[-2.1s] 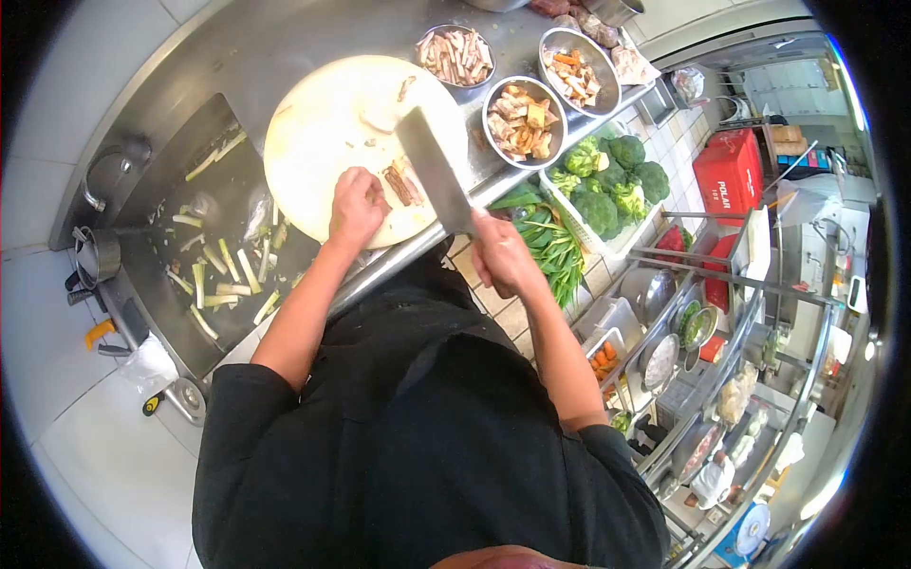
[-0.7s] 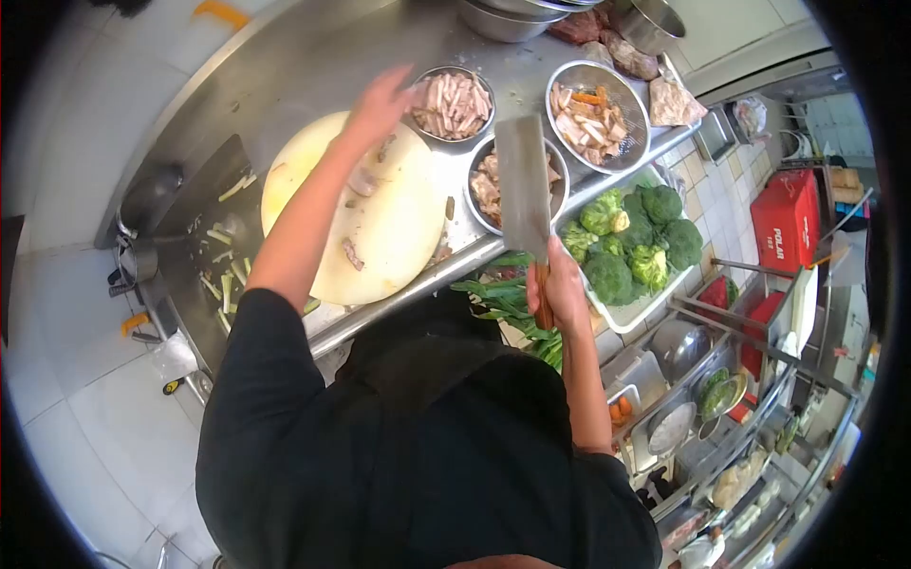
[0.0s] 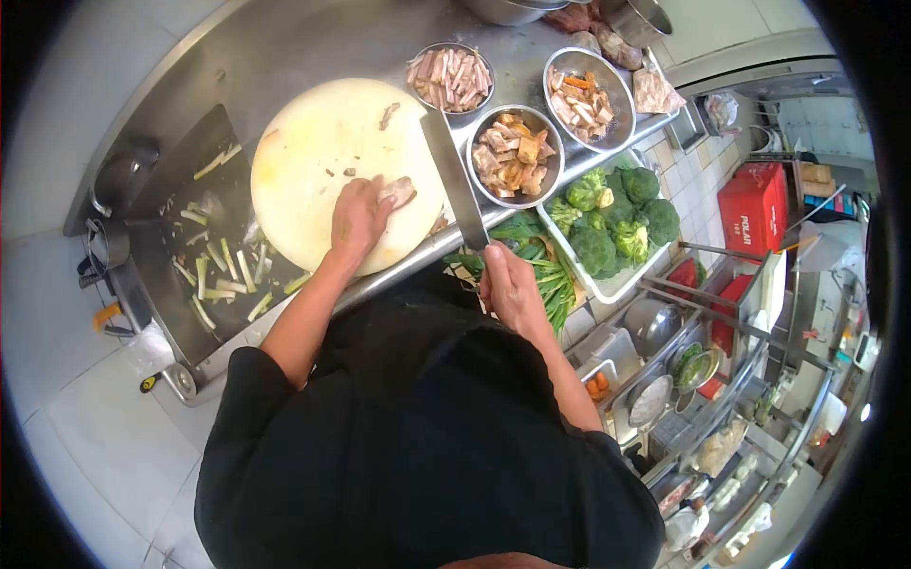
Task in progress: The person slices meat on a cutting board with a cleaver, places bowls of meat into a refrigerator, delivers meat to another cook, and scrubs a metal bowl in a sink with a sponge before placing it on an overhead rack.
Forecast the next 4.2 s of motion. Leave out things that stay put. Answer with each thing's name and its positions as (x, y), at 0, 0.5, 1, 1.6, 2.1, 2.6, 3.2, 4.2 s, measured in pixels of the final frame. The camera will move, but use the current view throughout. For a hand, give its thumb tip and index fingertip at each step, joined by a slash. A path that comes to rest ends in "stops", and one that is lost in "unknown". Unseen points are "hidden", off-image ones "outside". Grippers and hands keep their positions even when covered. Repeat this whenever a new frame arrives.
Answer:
cleaver with wooden handle: (457, 188) (411, 196) (454, 213) (546, 226) (399, 172) stops
medium steel bowl of meat chunks: (514, 156) (514, 156) (514, 156) (514, 156) (514, 156) (514, 156) (514, 156) (573, 214)
large steel bowl of meat pieces: (589, 100) (589, 100) (589, 100) (589, 100) (589, 100) (591, 102) (590, 106) (582, 335)
left hand: (386, 200)/(380, 179) (368, 224)/(363, 213) (409, 212)/(369, 162) (519, 158)/(526, 141) (473, 222)/(479, 217) (468, 252)/(470, 243) (503, 151)/(492, 153) (533, 231)/(538, 223)
right hand: (492, 246)/(476, 247) (455, 260)/(452, 261) (492, 242)/(477, 273) (555, 262)/(524, 287) (425, 210)/(428, 202) (592, 137)/(584, 140) (588, 140)/(582, 134) (552, 368)/(554, 354)

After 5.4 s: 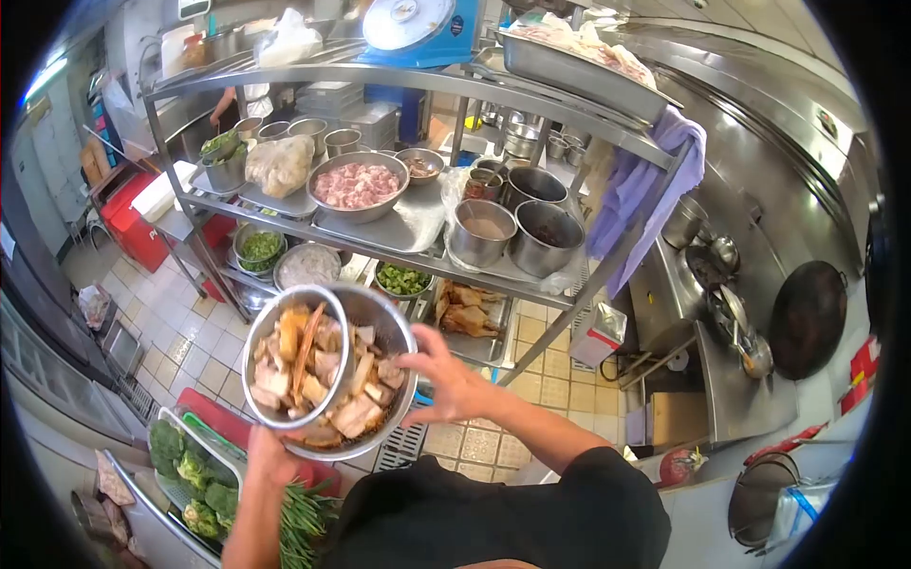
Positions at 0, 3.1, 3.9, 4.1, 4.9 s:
large steel bowl of meat pieces: (356, 381) outside stops

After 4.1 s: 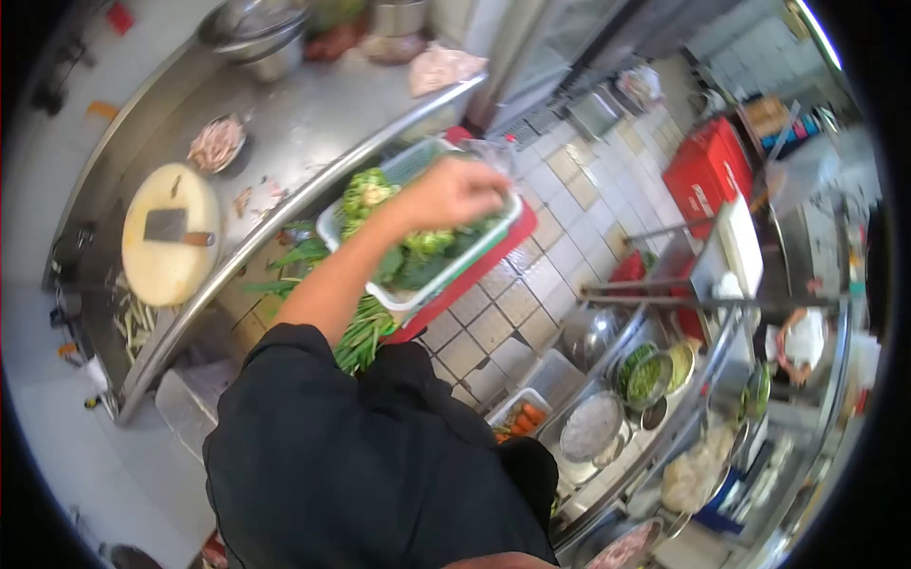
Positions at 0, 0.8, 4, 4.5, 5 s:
small steel bowl of meat strips: (218, 145) (236, 137) hidden hidden (536, 288)
left hand: (488, 203)/(500, 190) (235, 159)/(235, 160) unknown

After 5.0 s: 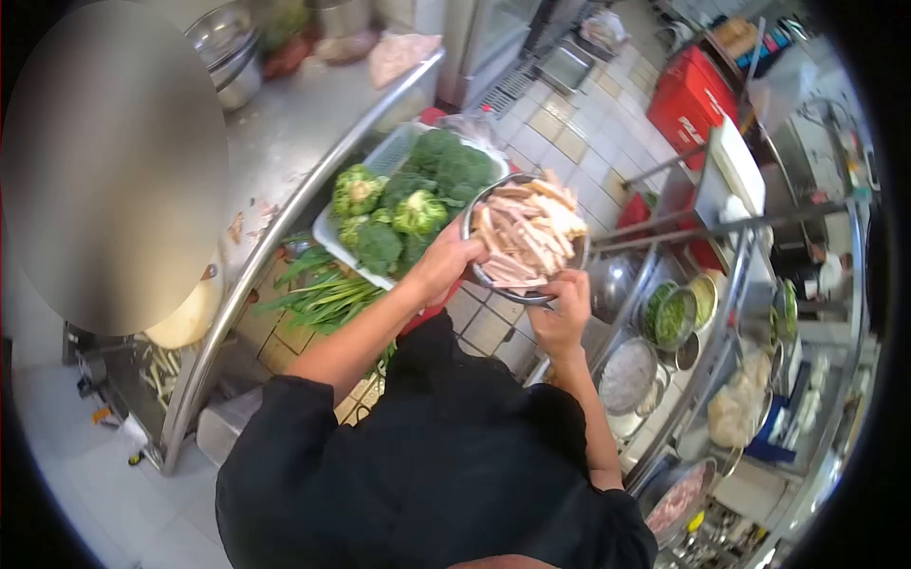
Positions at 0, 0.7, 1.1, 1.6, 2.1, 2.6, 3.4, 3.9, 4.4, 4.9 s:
small steel bowl of meat strips: (525, 236) (406, 153) (576, 212) (633, 299) (665, 181) (660, 56) (613, 9) (596, 20) outside outside
glass refrigerator door: (498, 36) (498, 36) (498, 36) (498, 36) (498, 36) (498, 36) outside outside outside outside
left hand: (484, 251)/(493, 221) (381, 175)/(395, 166) (548, 222)/(558, 217) (609, 297)/(614, 286) (648, 173)/(642, 166) outside outside outside outside outside
right hand: (535, 296)/(547, 290) (540, 332)/(547, 329) (580, 360)/(586, 358) (630, 340)/(654, 329) (663, 211)/(674, 218) (665, 82)/(677, 86) (632, 30)/(635, 27) (620, 40)/(620, 34) (615, 17)/(617, 13) outside

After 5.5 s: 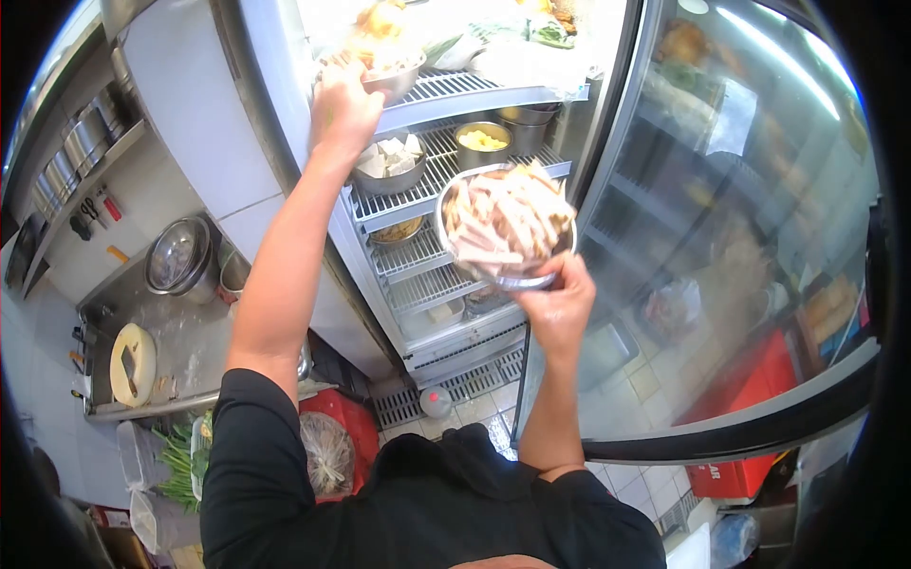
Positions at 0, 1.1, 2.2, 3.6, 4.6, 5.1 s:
small steel bowl of meat strips: (507, 223) (464, 79) hidden hidden hidden hidden
steel bowl of pale food: (382, 71) (379, 97) hidden hidden hidden hidden
left hand: (383, 94)/(365, 76) (375, 103)/(355, 65) (320, 513)/(314, 506) unknown
right hand: (511, 282)/(540, 281) (460, 70)/(478, 52) (412, 428)/(420, 430) (114, 526)/(114, 523) unknown

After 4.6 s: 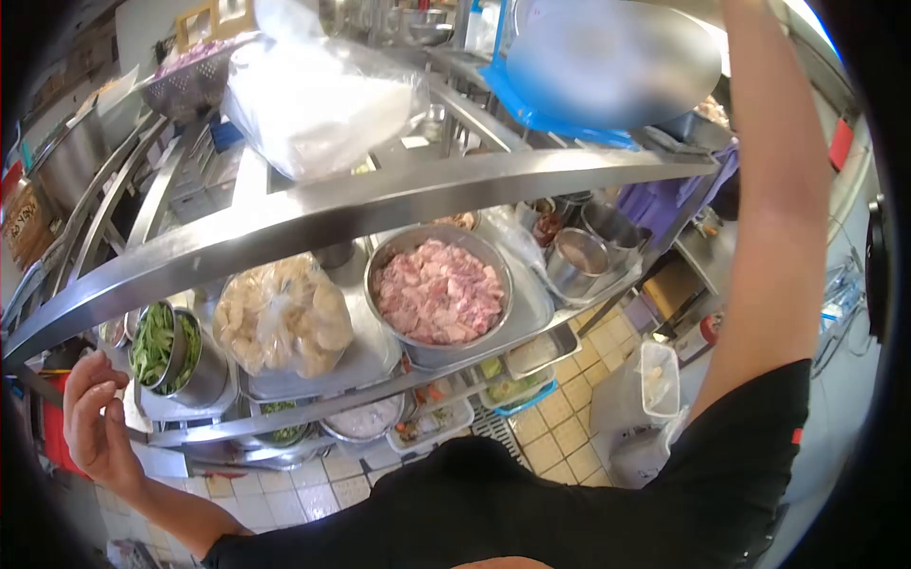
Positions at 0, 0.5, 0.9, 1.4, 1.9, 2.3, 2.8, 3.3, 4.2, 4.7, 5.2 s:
medium steel bowl of meat chunks: hidden hidden hidden hidden outside (143, 561) (95, 525) (73, 477) (69, 353) (84, 289) (137, 213)

